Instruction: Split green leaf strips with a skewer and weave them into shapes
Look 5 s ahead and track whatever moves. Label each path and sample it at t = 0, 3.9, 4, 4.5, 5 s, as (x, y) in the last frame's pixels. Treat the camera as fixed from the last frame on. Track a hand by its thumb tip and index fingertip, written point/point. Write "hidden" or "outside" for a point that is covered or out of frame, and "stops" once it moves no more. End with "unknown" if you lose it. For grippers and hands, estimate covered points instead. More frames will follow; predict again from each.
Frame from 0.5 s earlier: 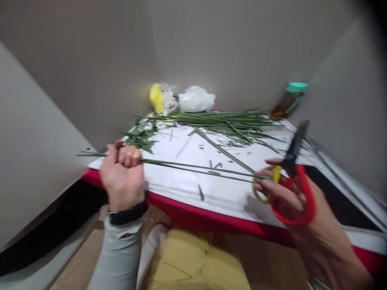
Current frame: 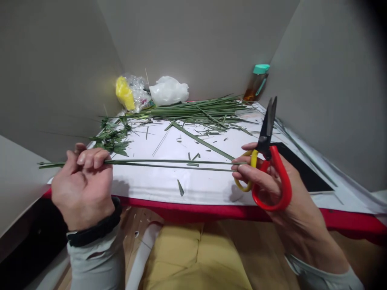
red and yellow scissors: (265, 160) (214, 162) (215, 160) (222, 161) (222, 161)
long green leaf strips: (154, 164) (157, 149) (164, 142) (195, 110) (210, 109)
left hand: (70, 151)/(72, 145) (149, 118)/(156, 126) (157, 113)/(166, 123) (210, 102)/(204, 135) (218, 112)/(222, 131)
right hand: (237, 164)/(244, 150) (220, 158)/(209, 157) (214, 149)/(204, 147) (188, 75)/(187, 84) (208, 60)/(206, 76)

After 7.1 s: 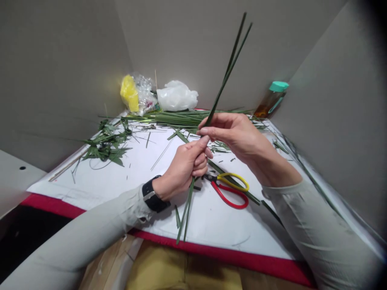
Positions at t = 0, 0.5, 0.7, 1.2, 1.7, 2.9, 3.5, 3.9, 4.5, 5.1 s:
long green leaf strips: (207, 129) (208, 131) (216, 133) (205, 165) (217, 131) (207, 172) (206, 173) (203, 166) (205, 157) (209, 157)
left hand: (213, 130)/(210, 157) (207, 145)/(214, 154) (212, 151)/(212, 161) (210, 157)/(212, 160) (213, 153)/(210, 163) (214, 163)/(217, 164) (213, 165)/(211, 168) (210, 163)/(205, 164) (212, 147)/(213, 161) (215, 154)/(214, 168)
right hand: (200, 132)/(199, 130) (207, 122)/(204, 126) (221, 115)/(214, 114) (217, 127)/(206, 126) (218, 113)/(216, 116) (223, 136)/(212, 133) (219, 137)/(208, 135) (209, 138)/(205, 135) (215, 133)/(208, 128) (223, 129)/(210, 127)

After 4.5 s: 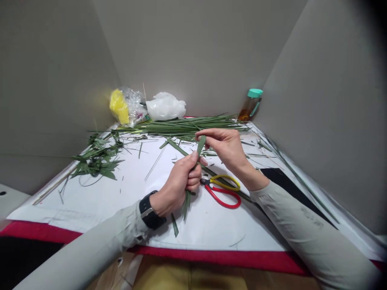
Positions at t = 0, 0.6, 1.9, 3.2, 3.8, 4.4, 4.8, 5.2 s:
red and yellow scissors: (220, 189) (220, 189) (211, 190) (226, 158) (229, 156) (232, 155) (230, 163) (229, 158)
long green leaf strips: (196, 161) (199, 161) (171, 150) (180, 157) (186, 160) (186, 159) (175, 156) (169, 154)
left hand: (200, 152)/(203, 164) (204, 158)/(205, 171) (174, 140)/(177, 158) (182, 148)/(187, 165) (189, 154)/(191, 171) (191, 158)/(188, 174) (179, 149)/(184, 158) (178, 146)/(178, 152)
right hand: (202, 138)/(196, 134) (208, 135)/(197, 133) (218, 192)/(212, 192) (246, 160)/(209, 173) (245, 156)/(218, 169) (230, 159)/(224, 173) (230, 161)/(227, 161) (213, 153)/(210, 153)

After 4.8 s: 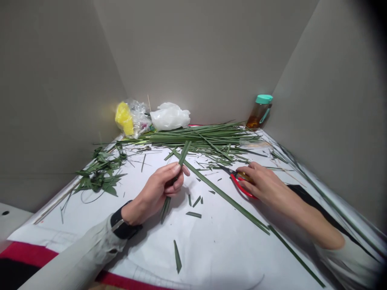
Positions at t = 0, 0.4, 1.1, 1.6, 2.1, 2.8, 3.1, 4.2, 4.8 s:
long green leaf strips: (177, 173) (171, 171) (175, 168) (184, 162) (179, 170) (176, 167) (173, 171) (171, 161) (173, 162)
narrow green leaf strip: hidden hidden (160, 180) (147, 164) (134, 170) stops
left hand: (182, 165)/(187, 175) (180, 163)/(180, 169) (177, 161)/(177, 165) (160, 152)/(162, 157) (177, 158)/(175, 161) (173, 159)/(169, 166) (167, 158)/(164, 166) (174, 164)/(170, 150) (179, 170)/(178, 153)
right hand: (239, 176)/(235, 175) (220, 169)/(217, 167) (175, 152)/(184, 161) (186, 142)/(196, 149) (175, 151)/(189, 160) (172, 149)/(181, 157) (159, 157)/(170, 162) (168, 162)/(175, 151) (172, 156)/(177, 154)

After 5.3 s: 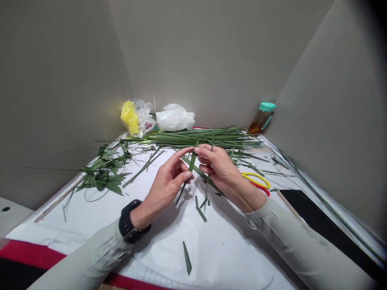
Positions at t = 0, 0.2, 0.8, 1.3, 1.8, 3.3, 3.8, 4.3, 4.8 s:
long green leaf strips: (190, 168) (193, 169) (196, 170) (189, 169) (190, 176) (264, 143) hidden hidden hidden
narrow green leaf strip: (141, 169) (141, 169) (141, 169) (141, 169) (141, 169) (152, 155) (150, 148) (192, 172) (185, 176)
narrow green leaf strip: hidden hidden hidden hidden hidden hidden hidden (201, 163) (198, 178)
left hand: (195, 171)/(193, 150) (199, 175)/(201, 160) (201, 181)/(203, 165) (194, 173)/(195, 161) (194, 170)/(191, 174) (152, 159)/(150, 158) (150, 153)/(150, 154) (200, 175)/(195, 178) (202, 175)/(192, 177)
right hand: (191, 150)/(201, 154) (198, 144)/(205, 148) (201, 144)/(207, 149) (202, 137)/(200, 148) (189, 152)/(193, 155) (255, 146)/(269, 148) (225, 145)/(223, 146) (193, 167)/(198, 174) (194, 174)/(200, 179)

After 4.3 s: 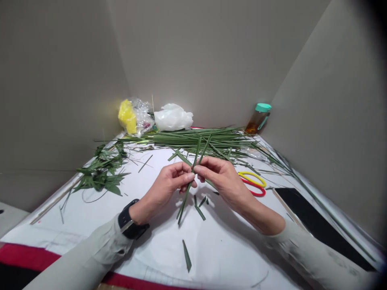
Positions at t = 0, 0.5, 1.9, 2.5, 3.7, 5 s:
narrow green leaf strip: (192, 172) (184, 177) (181, 180) (174, 175) (194, 191) hidden
narrow green leaf strip: (200, 163) (197, 177) (195, 204) (202, 200) (202, 168) hidden
left hand: (199, 175)/(194, 178) (201, 175)/(191, 177) (201, 177)/(190, 180) (196, 176)/(189, 173) (204, 184)/(204, 184) (210, 205)/(215, 209)
right hand: (192, 167)/(197, 174) (193, 174)/(199, 179) (193, 187)/(193, 194) (195, 182)/(197, 188) (194, 177)/(197, 176) (235, 152)/(236, 153)

